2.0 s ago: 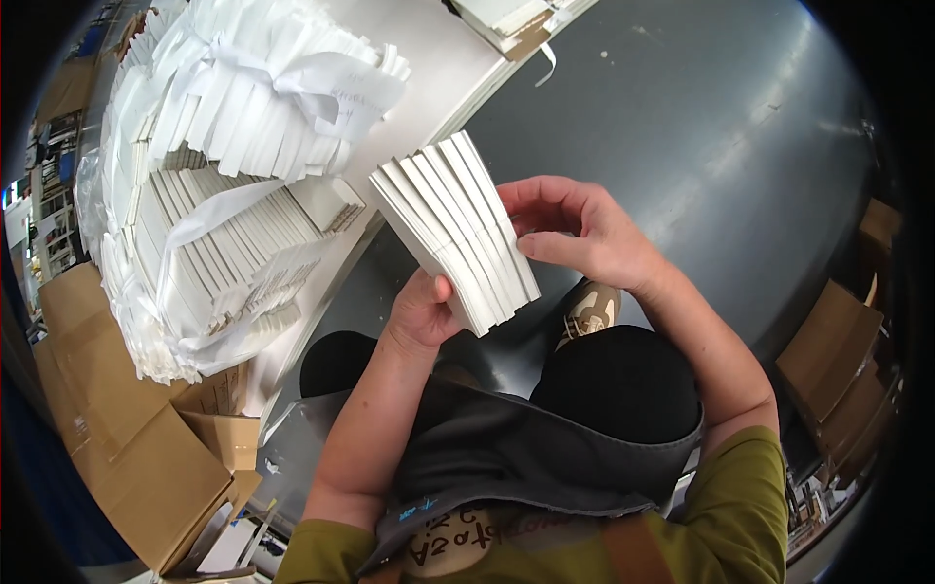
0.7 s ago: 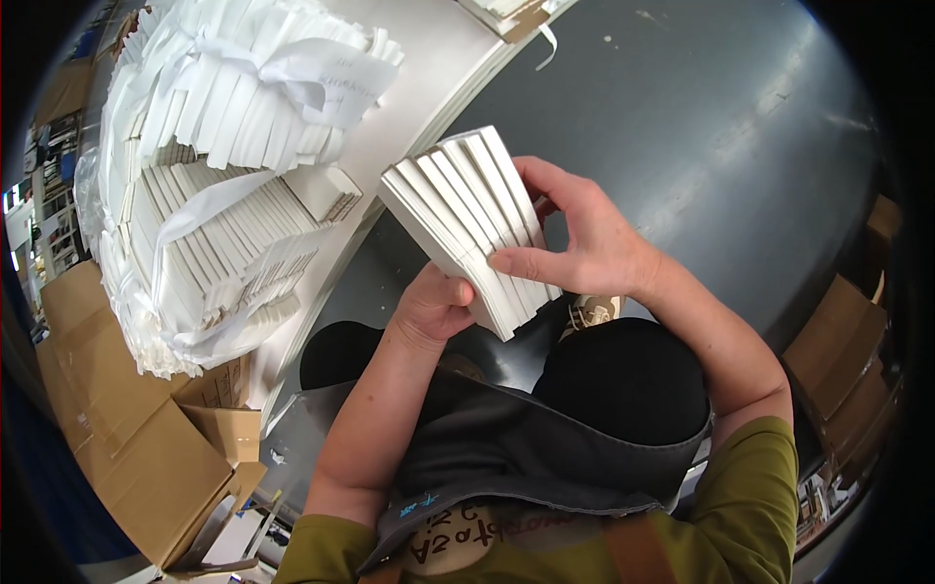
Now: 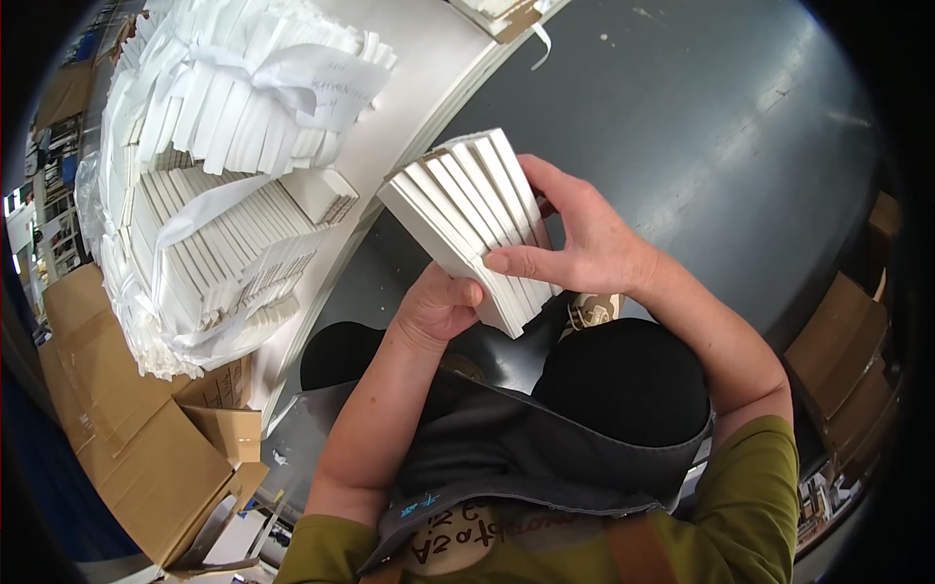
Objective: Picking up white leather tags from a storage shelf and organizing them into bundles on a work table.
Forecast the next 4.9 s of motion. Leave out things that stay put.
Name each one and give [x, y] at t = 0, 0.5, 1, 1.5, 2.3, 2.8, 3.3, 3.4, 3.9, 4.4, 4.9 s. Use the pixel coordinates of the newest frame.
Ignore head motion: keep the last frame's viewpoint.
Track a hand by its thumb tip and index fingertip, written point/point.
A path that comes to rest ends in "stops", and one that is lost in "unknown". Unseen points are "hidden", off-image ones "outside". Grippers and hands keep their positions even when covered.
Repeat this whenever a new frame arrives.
thick stack of white leather tags: [470, 229] [458, 126] [460, 70] [440, 65] stops
thin stack of white leather tags: [317, 191] [317, 191] [317, 191] [317, 191] [317, 191] [317, 191] [330, 185] [329, 183] [331, 182] [354, 180] hidden
left hand: [483, 288]/[518, 214] [518, 145]/[502, 118] [430, 226]/[422, 200] [290, 217]/[323, 179] [296, 201]/[343, 183] [289, 202]/[336, 184] [290, 201]/[333, 186] [290, 201]/[331, 187] [310, 200]/[321, 196] [319, 198]/[329, 194] [318, 190]/[325, 186]
right hand: [496, 263]/[493, 178] [521, 172]/[521, 135] [511, 91]/[506, 98] [494, 162]/[499, 159] [568, 310]/[568, 305] [567, 305]/[568, 301] [567, 305]/[568, 301] [566, 304]/[567, 300] [568, 302]/[570, 297] [392, 201]/[381, 185] [348, 181]/[352, 186]

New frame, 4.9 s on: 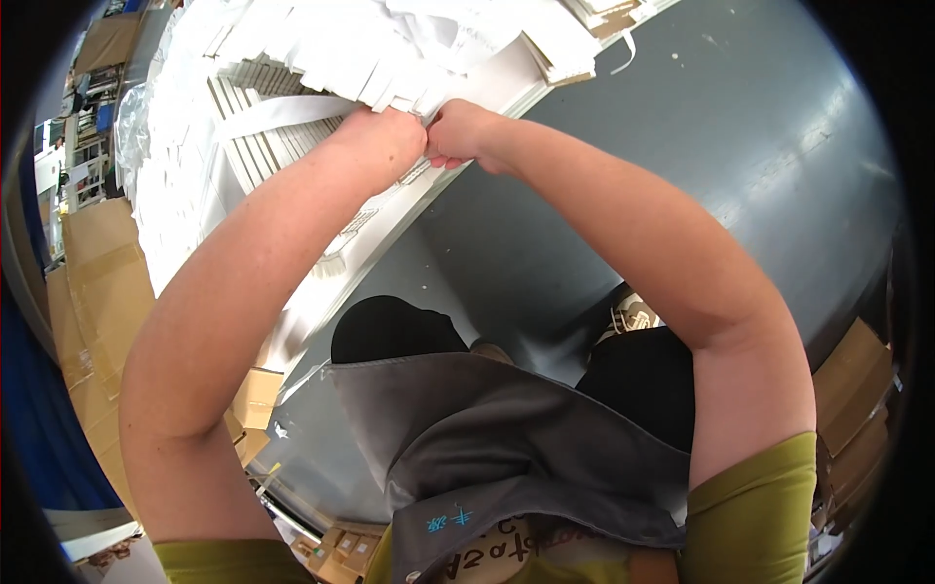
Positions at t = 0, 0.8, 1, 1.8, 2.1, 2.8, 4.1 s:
white ribbon tie with label: [270, 115] [270, 115] [270, 115] [270, 115] [270, 115] [259, 89] [209, 104]
left hand: [389, 145]/[395, 144] [381, 145]/[388, 149] [382, 146]/[389, 148] [407, 156]/[413, 154] [392, 159]/[396, 164] [280, 86]/[275, 101] [236, 107]/[236, 108]
right hand: [419, 143]/[421, 149] [417, 154]/[427, 156] [417, 158]/[425, 166] [387, 179]/[415, 161] [397, 167]/[423, 168] [541, 230]/[530, 211] [281, 111]/[264, 65]

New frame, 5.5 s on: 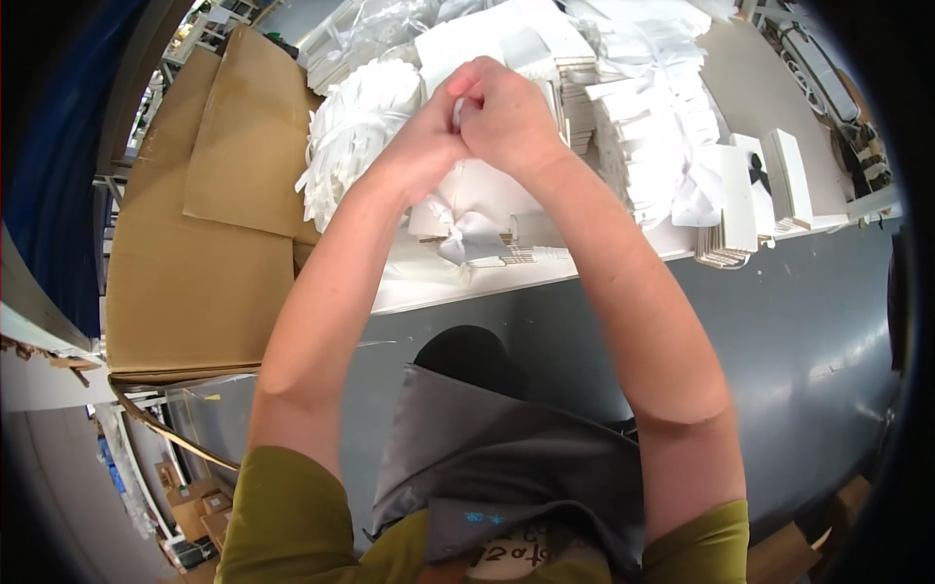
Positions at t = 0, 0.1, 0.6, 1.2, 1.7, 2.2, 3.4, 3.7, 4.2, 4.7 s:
white ribbon tie with label: [462, 124] [447, 139] [444, 160] [432, 176] [423, 188] [429, 178] [434, 103] [434, 126] [425, 149] [443, 133]
left hand: [494, 134]/[484, 79] [455, 145]/[441, 82] [424, 193]/[421, 164] [401, 172]/[406, 160] [406, 154]/[413, 149] [398, 195]/[404, 168] [410, 37]/[413, 23] [387, 114]/[383, 81] [394, 174]/[402, 169] [437, 158]/[441, 158]
right hand: [467, 105]/[460, 97] [461, 119]/[453, 112] [462, 112]/[471, 123] [470, 153]/[464, 150] [443, 178]/[434, 174] [429, 166]/[436, 159] [414, 151]/[408, 134] [422, 154]/[435, 150] [428, 146]/[437, 139] [423, 128]/[427, 136]

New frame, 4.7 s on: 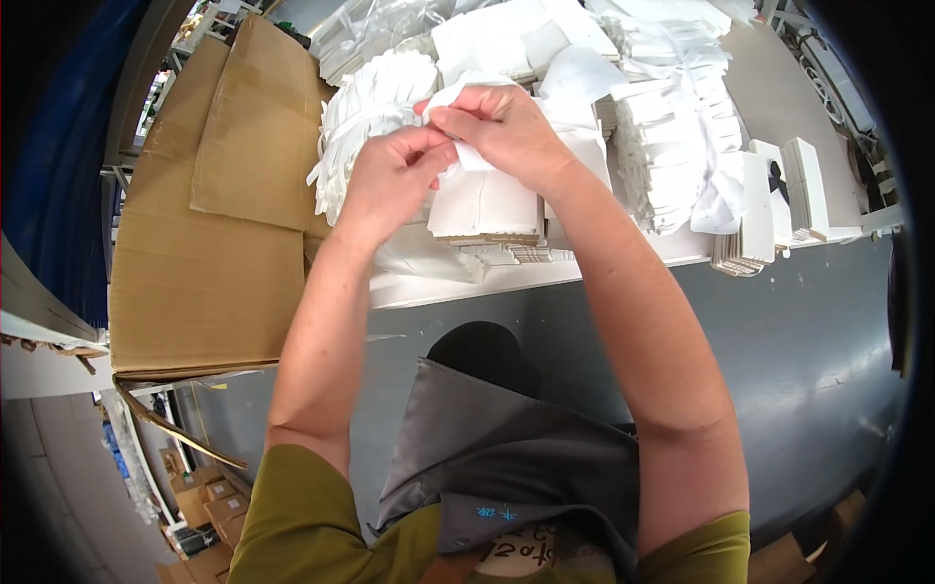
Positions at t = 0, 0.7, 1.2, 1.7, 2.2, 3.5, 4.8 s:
white ribbon tie with label: [456, 128] [419, 144] [440, 166] [436, 162] [416, 152] [482, 93] [459, 142]
left hand: [450, 155]/[454, 155] [359, 114]/[375, 98] [396, 185]/[408, 172] [372, 171]/[381, 158] [338, 162]/[353, 143] [465, 64]/[491, 48] [440, 164]/[441, 155]
right hand: [436, 124]/[439, 131] [437, 148]/[437, 139] [466, 132]/[464, 129] [472, 137]/[483, 131] [440, 159]/[452, 149] [438, 155]/[448, 166] [457, 138]/[459, 139]

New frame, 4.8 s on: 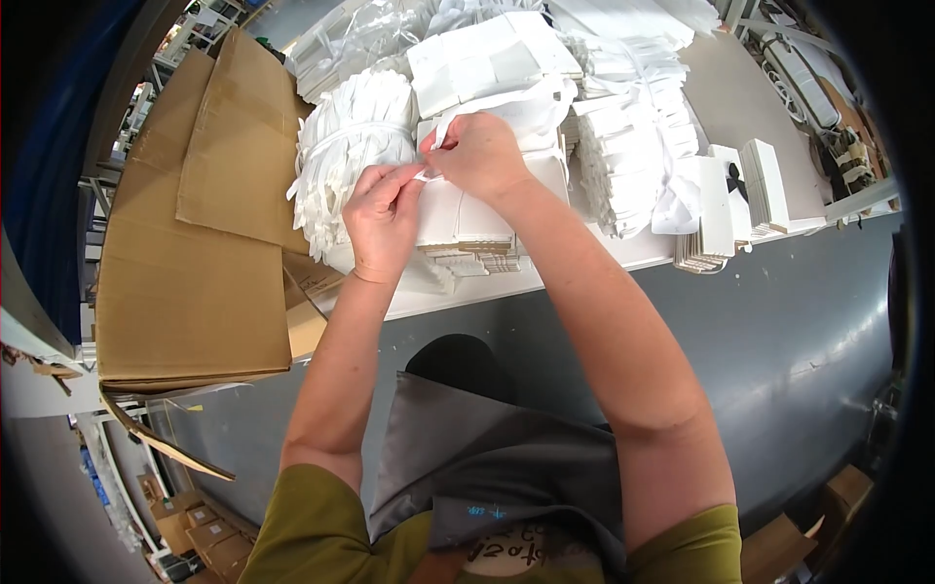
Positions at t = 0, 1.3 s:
right hand: [431, 154]/[434, 155] [478, 179]/[478, 174]

